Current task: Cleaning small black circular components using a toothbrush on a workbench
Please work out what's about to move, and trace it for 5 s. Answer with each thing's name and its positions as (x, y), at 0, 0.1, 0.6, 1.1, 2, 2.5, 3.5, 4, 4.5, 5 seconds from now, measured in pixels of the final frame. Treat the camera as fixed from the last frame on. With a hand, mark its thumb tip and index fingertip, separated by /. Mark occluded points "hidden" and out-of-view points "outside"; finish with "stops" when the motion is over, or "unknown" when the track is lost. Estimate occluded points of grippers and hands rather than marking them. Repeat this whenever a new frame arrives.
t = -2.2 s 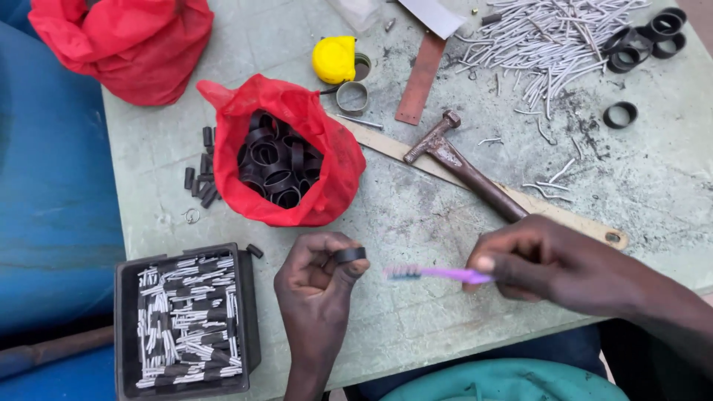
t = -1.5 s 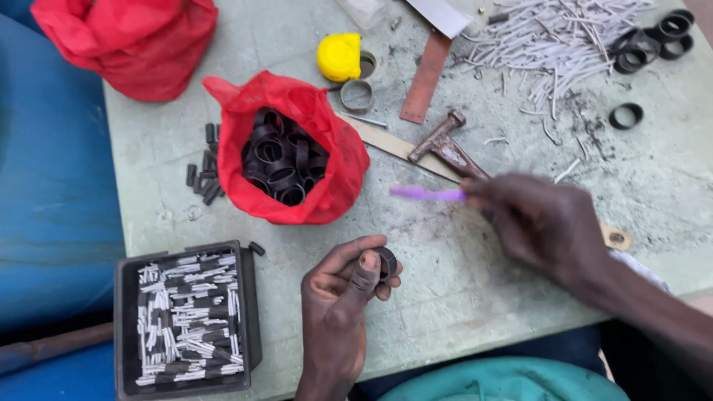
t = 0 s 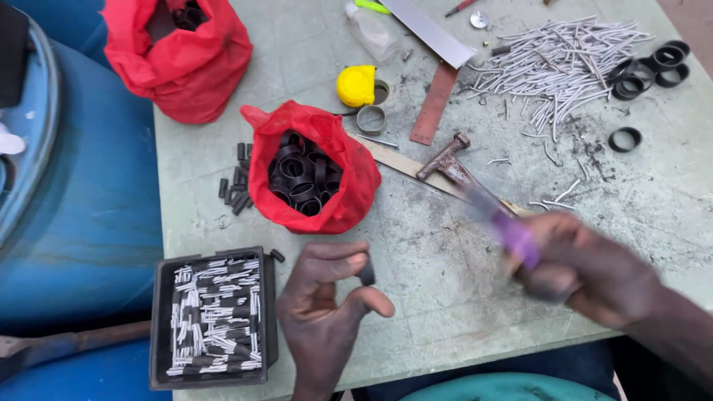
purple toothbrush: (507, 228) (568, 167) (699, 106) (497, 211) (458, 268) (457, 252) (475, 228) (455, 248) (475, 230) (448, 248)
small black ring: (365, 270) (323, 260) hidden hidden hidden hidden hidden hidden hidden hidden
small black ring: (625, 139) (625, 139) (625, 139) (464, 248) (397, 255) (394, 255) (399, 248) (398, 253) (392, 255) (390, 251)
left hand: (395, 295)/(358, 268) (352, 275)/(314, 253) (404, 250)/(381, 216) (479, 289)/(453, 242) (407, 264)/(402, 238) (406, 260)/(397, 236) (406, 259)/(403, 227) (401, 262)/(399, 222) (393, 258)/(392, 236) (389, 255)/(390, 240)
right hand: (517, 249)/(505, 273) (595, 185)/(558, 209) (668, 148)/(669, 127) (476, 269)/(475, 270) (475, 274)/(457, 275) (474, 264)/(457, 260) (498, 234)/(482, 219) (473, 259)/(459, 249) (494, 250)/(477, 235) (477, 241)/(461, 242)

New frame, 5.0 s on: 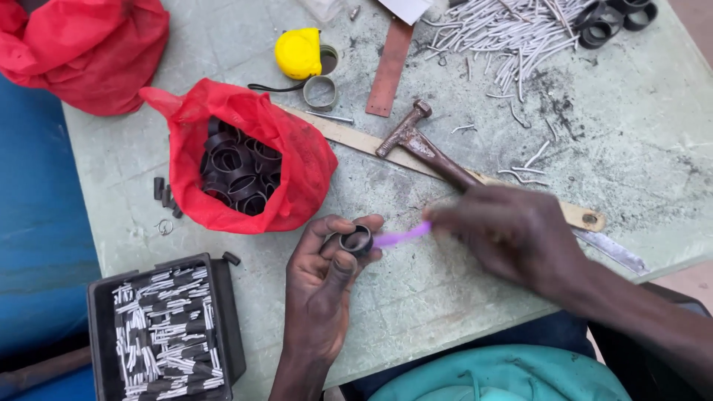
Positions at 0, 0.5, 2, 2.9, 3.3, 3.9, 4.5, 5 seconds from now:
purple toothbrush: (414, 233) (438, 207) (436, 252) (435, 201) (422, 252) (425, 267) (435, 208) (671, 11)
small black ring: (355, 239) (358, 241) (374, 248) (366, 242) (350, 247) (370, 258) (367, 263) hidden
left hand: (347, 252)/(350, 231) (361, 251)/(338, 217) (354, 246)/(384, 233) (368, 258)/(367, 220) (354, 272)/(357, 226) (362, 270)/(368, 237) (385, 277)/(331, 229) (262, 172)/(225, 156)
right hand: (445, 221)/(427, 225) (463, 213)/(452, 196) (470, 255)/(455, 272) (457, 212)/(453, 193) (448, 260)/(431, 241) (444, 279)/(441, 290) (476, 215)/(463, 229) (640, 40)/(650, 14)

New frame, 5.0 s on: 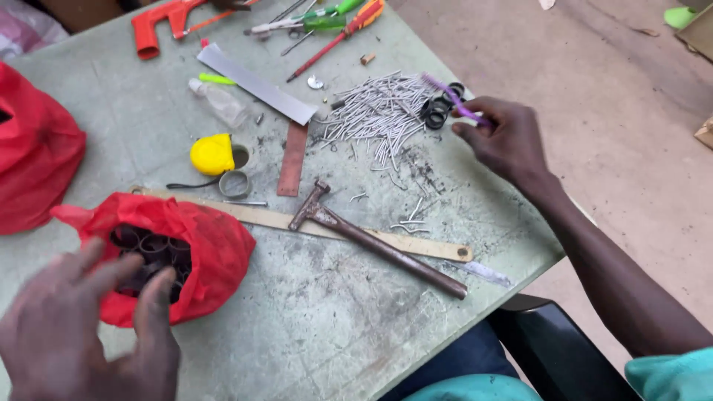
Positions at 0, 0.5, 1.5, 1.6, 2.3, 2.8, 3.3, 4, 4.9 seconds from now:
purple toothbrush: (465, 110) (430, 109) (323, 293) (318, 301) (336, 272) (330, 321) (322, 298) (318, 300) (326, 326)
small black ring: (428, 109) (405, 137) (284, 320) (290, 327) (258, 315) (273, 327) (285, 320) (279, 326) (276, 331)
left hand: (168, 265)/(130, 256) (287, 329)/(283, 297) (262, 336)/(280, 307) (267, 334)/(291, 309) (244, 330)/(250, 302) (277, 335)/(272, 310) (276, 330)/(285, 304) (279, 333)/(276, 305) (279, 336)/(272, 324)
right hand: (454, 128)/(454, 112) (403, 151)/(396, 136) (339, 282)/(331, 280) (335, 280)/(318, 286) (351, 278)/(337, 267) (347, 319)/(341, 342) (346, 290)/(325, 288) (347, 288)/(329, 285) (341, 325)/(334, 347)

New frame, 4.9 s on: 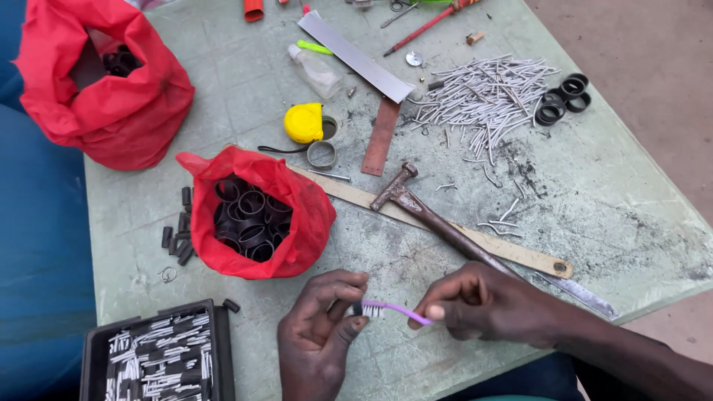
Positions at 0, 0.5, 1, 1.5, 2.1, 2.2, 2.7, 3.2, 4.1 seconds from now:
purple toothbrush: (409, 313) (405, 292) (403, 285) (410, 274) (408, 280) (412, 277) (412, 296) (419, 313) (478, 199)
small black ring: (358, 307) (344, 293) (361, 301) (363, 298) (352, 300) (354, 302) (361, 300) (363, 305) (323, 298)
left hand: (365, 313)/(358, 300) (351, 300)/(345, 282) (361, 318)/(365, 273) (368, 312)/(347, 262) (367, 319)/(344, 282) (373, 322)/(338, 280) (382, 305)/(357, 282) (367, 303)/(362, 285) (345, 312)/(298, 276)
right hand: (427, 317)/(414, 336) (419, 302)/(406, 300) (417, 295)/(405, 281) (435, 283)/(419, 272) (432, 280)/(413, 271) (438, 274)/(422, 270) (433, 305)/(414, 300) (435, 313)/(433, 328) (493, 213)/(489, 199)

